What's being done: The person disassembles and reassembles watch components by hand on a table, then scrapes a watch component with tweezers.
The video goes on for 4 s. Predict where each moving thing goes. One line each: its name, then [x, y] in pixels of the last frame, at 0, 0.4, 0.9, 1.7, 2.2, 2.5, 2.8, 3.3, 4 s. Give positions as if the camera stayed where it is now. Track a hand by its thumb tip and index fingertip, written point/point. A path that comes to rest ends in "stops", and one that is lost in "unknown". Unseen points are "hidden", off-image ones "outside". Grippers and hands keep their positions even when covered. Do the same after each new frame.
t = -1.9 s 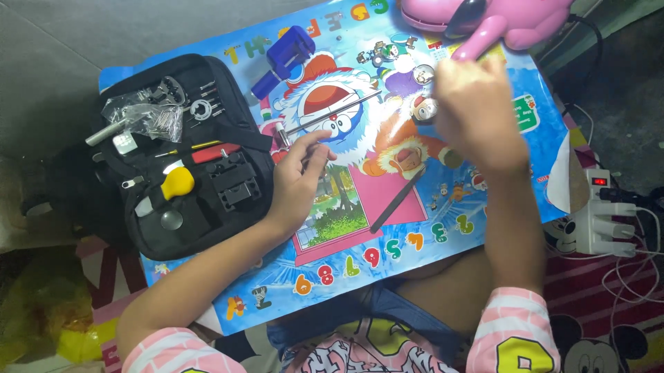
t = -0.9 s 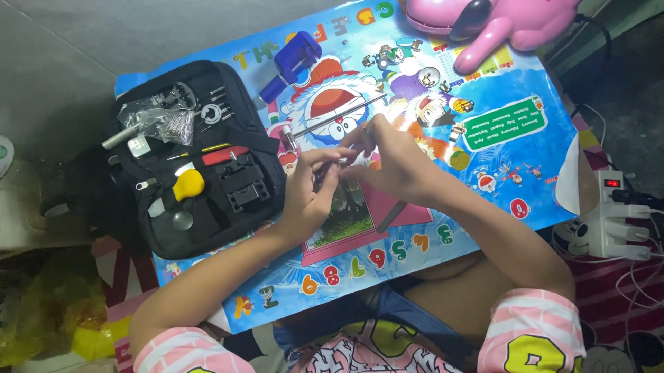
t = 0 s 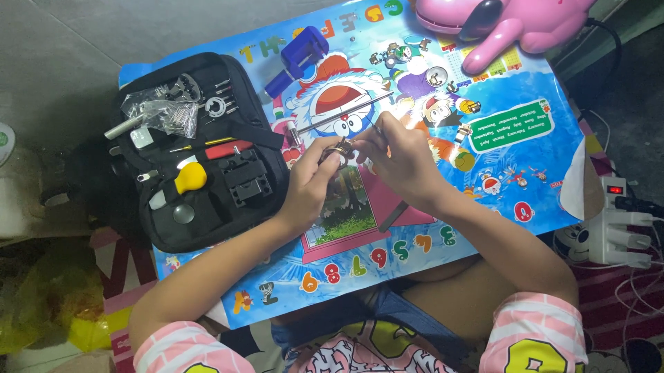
small metal watch case: [342, 150] [331, 150] [325, 151] [327, 151] [326, 150] [328, 151] [329, 153] [328, 155] [338, 166]
small thin screwdriver: [379, 133] [355, 146] [344, 156] [343, 164] [341, 166] [341, 165] hidden hidden hidden
left hand: [333, 155]/[349, 145] [326, 145]/[337, 144] [321, 146]/[332, 148] [322, 146]/[333, 149] [321, 145]/[332, 148] [323, 145]/[333, 148] [324, 149]/[330, 164] [323, 153]/[326, 169] [337, 167]/[343, 175]
right hand: [356, 142]/[375, 151] [364, 154]/[373, 157] [357, 170]/[364, 179] [352, 173]/[359, 178] [349, 175]/[357, 179] [349, 172]/[354, 177] [350, 170]/[351, 176] [350, 165]/[348, 190] [354, 157]/[371, 148]

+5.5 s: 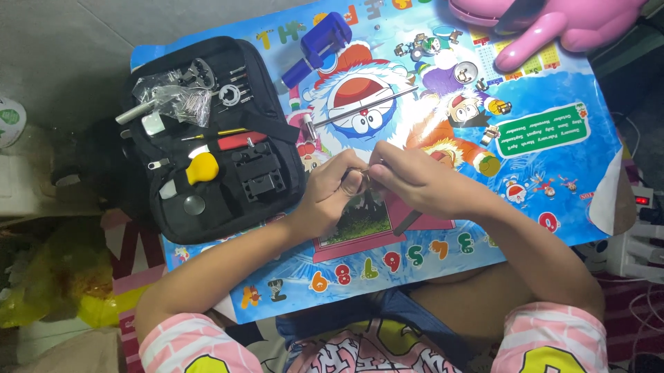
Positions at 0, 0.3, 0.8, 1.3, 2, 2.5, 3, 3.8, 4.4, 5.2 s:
small metal watch case: [360, 176] [351, 161] [362, 170] [359, 166] [358, 183] [329, 169] [339, 175] [357, 190] stops
left hand: [356, 173]/[366, 182] [340, 151]/[355, 164] [359, 168]/[363, 182] [350, 158]/[357, 182] [356, 168]/[358, 187] [318, 155]/[333, 173] [328, 162]/[338, 180] [356, 187]/[354, 191] [360, 191]/[357, 190] [365, 196]/[360, 192]
right hand: [376, 166]/[377, 179] [393, 155]/[404, 154] [367, 180]/[366, 173] [372, 165]/[374, 196] [370, 180]/[378, 200] [365, 208]/[373, 224] [366, 189]/[372, 195] [373, 195]/[364, 197] [370, 194]/[366, 196] [372, 188]/[367, 191]

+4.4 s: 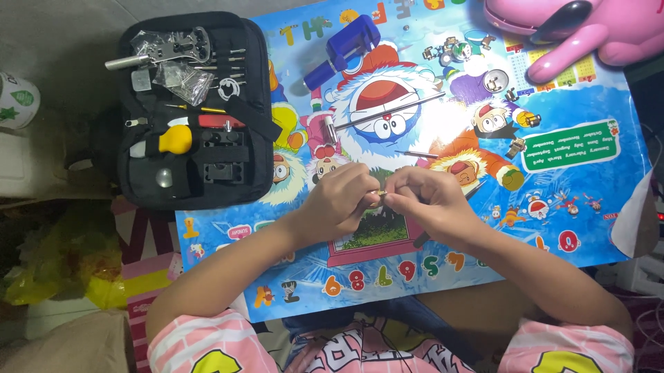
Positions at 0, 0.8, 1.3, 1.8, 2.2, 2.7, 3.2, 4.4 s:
small metal watch case: [378, 194] [380, 197] [394, 221] [361, 179] [356, 175] [323, 162] [336, 147] [367, 161]
left hand: [381, 197]/[376, 194] [387, 203]/[380, 196] [397, 225]/[393, 214] [347, 168]/[357, 183] [343, 163]/[356, 179] [324, 154]/[328, 160] [354, 144]/[345, 148] [389, 180]/[376, 169]
right hand: [389, 198]/[384, 200] [393, 193]/[386, 195] [450, 133]/[444, 135] [413, 140]/[408, 138] [416, 133]/[409, 132] [418, 162]/[413, 152] [423, 166]/[419, 163] [392, 169]/[395, 142]

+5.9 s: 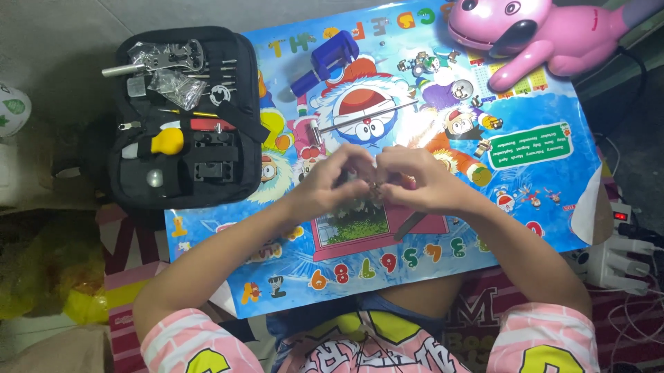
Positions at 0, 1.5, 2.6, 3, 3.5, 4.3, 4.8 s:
small metal watch case: [372, 186] [342, 166] [339, 165] [338, 160] [344, 164] [344, 161] [345, 158]
tiny watch movement: [380, 190] [380, 190] [376, 185] [366, 183] [353, 181] stops
left hand: [367, 190]/[371, 163] [349, 167]/[352, 171] [345, 162]/[347, 168] [340, 160]/[347, 162] [351, 166]/[357, 163] [347, 156]/[354, 160] [347, 155]/[354, 156]
right hand: [377, 193]/[387, 196] [429, 218]/[419, 201] [386, 204]/[391, 196] [378, 191]/[380, 188] [372, 190]/[366, 175] [371, 185]/[361, 178] [369, 181]/[360, 173]

